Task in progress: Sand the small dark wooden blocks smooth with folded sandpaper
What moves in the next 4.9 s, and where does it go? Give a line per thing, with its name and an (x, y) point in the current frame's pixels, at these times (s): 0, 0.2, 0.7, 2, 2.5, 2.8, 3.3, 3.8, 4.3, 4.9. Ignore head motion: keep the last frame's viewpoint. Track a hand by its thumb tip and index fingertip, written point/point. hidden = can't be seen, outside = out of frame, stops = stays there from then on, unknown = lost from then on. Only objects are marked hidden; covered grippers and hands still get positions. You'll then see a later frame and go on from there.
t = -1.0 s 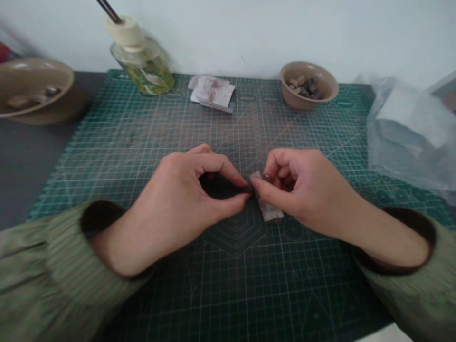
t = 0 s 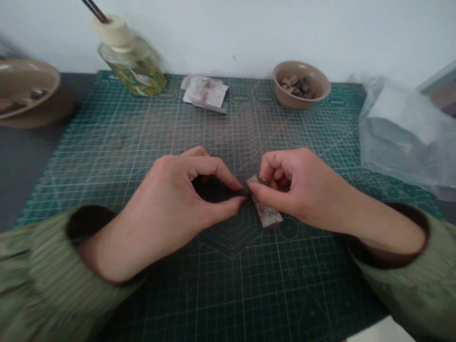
small dark wooden block: (244, 192) (243, 191) (243, 193) (231, 184) (239, 168) (247, 182) (250, 195) (248, 193) (248, 196) (250, 186)
folded sandpaper strip: (264, 202) (264, 202) (271, 185) (277, 171) (279, 171) (278, 175) (273, 189) (270, 190) (270, 195) (268, 180)
left hand: (240, 195)/(241, 191) (240, 196)/(241, 190) (237, 196)/(242, 194) (236, 186)/(241, 181) (239, 175)/(253, 166) (244, 187)/(246, 181) (242, 199)/(243, 195) (241, 198)/(243, 193) (241, 202)/(243, 197) (244, 191)/(245, 186)
right hand: (247, 191)/(266, 192) (248, 192)/(267, 194) (255, 175)/(274, 181) (262, 157)/(283, 166) (258, 158)/(284, 166) (254, 163)/(285, 170) (245, 180)/(279, 186) (244, 182)/(275, 190) (249, 191)/(273, 194) (257, 160)/(259, 146)

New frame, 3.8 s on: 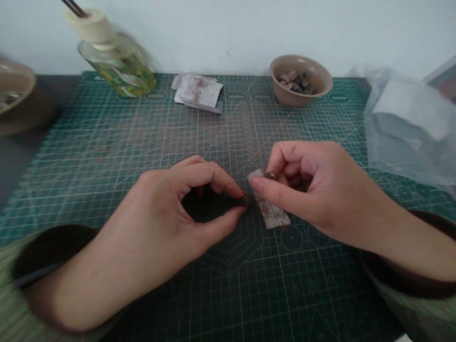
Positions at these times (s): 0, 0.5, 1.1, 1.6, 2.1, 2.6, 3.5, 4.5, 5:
small dark wooden block: (245, 201) (245, 204) (246, 194) (246, 195) (248, 208) (253, 212) (251, 225) (258, 223) (247, 187)
folded sandpaper strip: (269, 200) (269, 205) (267, 187) (267, 187) (267, 187) (267, 187) (267, 187) (267, 187) (274, 186)
left hand: (237, 206)/(240, 201) (237, 211)/(240, 205) (241, 200)/(241, 194) (238, 199)/(235, 198) (236, 212)/(238, 213) (239, 217)/(242, 217) (249, 223)/(253, 232) (244, 219)/(250, 227) (239, 197)/(245, 188)
right hand: (239, 191)/(275, 199) (246, 200)/(272, 202) (253, 166)/(255, 149) (257, 175)/(243, 145) (250, 207)/(228, 152) (256, 217)/(226, 156) (250, 237)/(222, 170) (274, 148)/(262, 151) (254, 181)/(270, 178)

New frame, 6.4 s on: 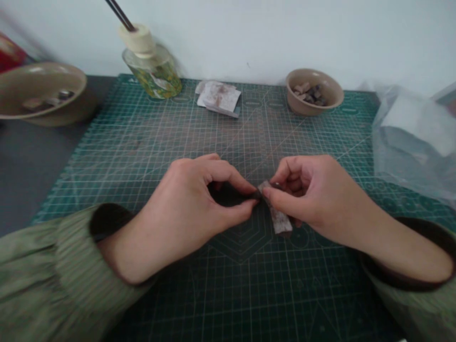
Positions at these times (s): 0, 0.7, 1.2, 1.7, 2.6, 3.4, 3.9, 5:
small dark wooden block: (257, 195) (252, 188) (247, 182) (255, 181) (251, 193) (262, 189) (264, 194) (259, 196)
folded sandpaper strip: (276, 209) (295, 167) (299, 168) (296, 183) (275, 202) (302, 196) (305, 195) (301, 201)
left hand: (249, 200)/(253, 197) (240, 186)/(272, 177) (244, 184)/(257, 181) (253, 187)/(257, 181) (245, 199)/(251, 195) (255, 197)/(255, 187) (257, 198)/(259, 193) (254, 202)/(260, 193)
right hand: (250, 200)/(271, 198) (274, 155)/(288, 157) (273, 157)/(290, 155) (272, 179)/(286, 165) (253, 193)/(262, 189) (270, 184)/(285, 171) (273, 178)/(288, 170) (269, 189)/(287, 175)

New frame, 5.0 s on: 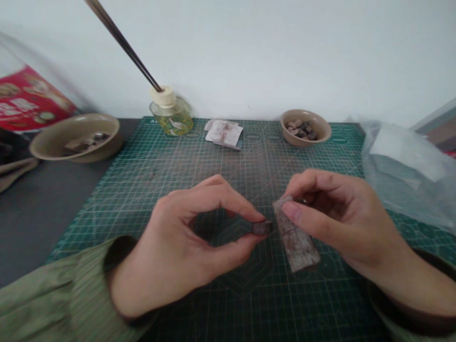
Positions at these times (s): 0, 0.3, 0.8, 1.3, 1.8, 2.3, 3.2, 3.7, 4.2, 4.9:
folded sandpaper strip: (296, 236) (296, 236) (281, 237) (274, 239) (272, 240) (273, 242) (286, 238) (284, 245) (281, 248) (285, 252)
left hand: (257, 233)/(262, 225) (253, 230)/(262, 228) (251, 231)/(257, 230) (248, 232)/(255, 228) (249, 230)/(254, 227) (249, 230)/(252, 227) (250, 226)/(264, 221) (256, 225)/(258, 211) (271, 243)/(268, 212) (268, 242)/(284, 222)
right hand: (270, 222)/(285, 209) (269, 223)/(283, 210) (258, 227)/(270, 222) (253, 230)/(265, 226) (252, 228)/(264, 226) (252, 231)/(264, 229) (267, 225)/(283, 217) (266, 234)/(280, 225) (262, 244)/(279, 231) (268, 247)/(285, 233)

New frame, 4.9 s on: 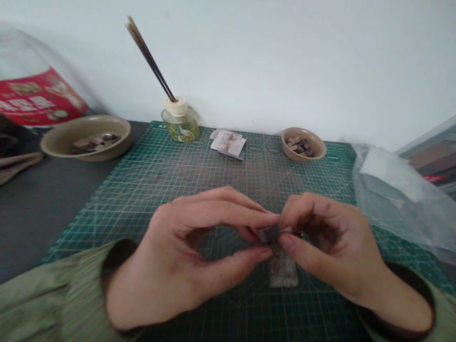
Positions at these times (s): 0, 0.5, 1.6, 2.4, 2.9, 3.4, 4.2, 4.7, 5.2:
small dark wooden block: (268, 234) (267, 235) (254, 232) (254, 232) (253, 232) (255, 232) (255, 231) stops
folded sandpaper strip: (283, 259) (284, 263) (269, 249) (270, 247) (270, 249) (274, 250) (272, 246) (272, 247) (269, 250)
left hand: (268, 249)/(284, 231) (257, 240)/(281, 232) (250, 236)/(253, 234) (250, 235)/(255, 236) (251, 236)/(254, 237) stops
right hand: (268, 254)/(284, 242) (268, 261)/(284, 246) (249, 240)/(263, 236) (258, 235)/(266, 236) (257, 234)/(266, 236) (256, 238)/(269, 237) (256, 234)/(268, 235) (259, 235)/(270, 235) (257, 239)/(268, 239)

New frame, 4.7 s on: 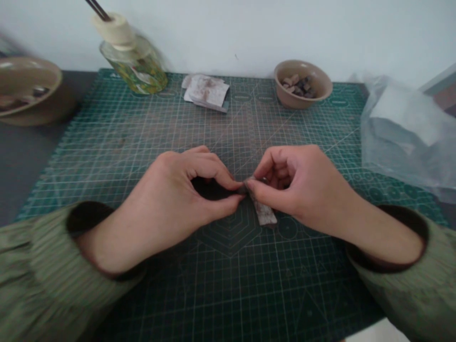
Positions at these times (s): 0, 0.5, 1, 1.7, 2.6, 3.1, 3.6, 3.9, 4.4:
small dark wooden block: (242, 190) (239, 190) (241, 191) (241, 191) (242, 190) (244, 190) (241, 185) (241, 174) (242, 177)
folded sandpaper strip: (261, 203) (258, 206) (261, 206) (261, 206) (262, 205) (264, 205) (268, 192) (269, 187) (269, 186)
left hand: (241, 196)/(242, 197) (239, 196)/(239, 197) (239, 196)/(239, 197) (239, 195)/(239, 197) (241, 194)/(238, 197) (241, 196)/(240, 198) (240, 195)/(243, 190) (232, 178)/(258, 167) (233, 195)/(252, 185)
right hand: (247, 193)/(259, 192) (244, 197)/(257, 195) (247, 193)/(258, 193) (249, 195)/(257, 192) (250, 193)/(259, 191) (252, 190)/(261, 190) (259, 180)/(269, 182) (260, 173)/(270, 175) (258, 173)/(270, 174)

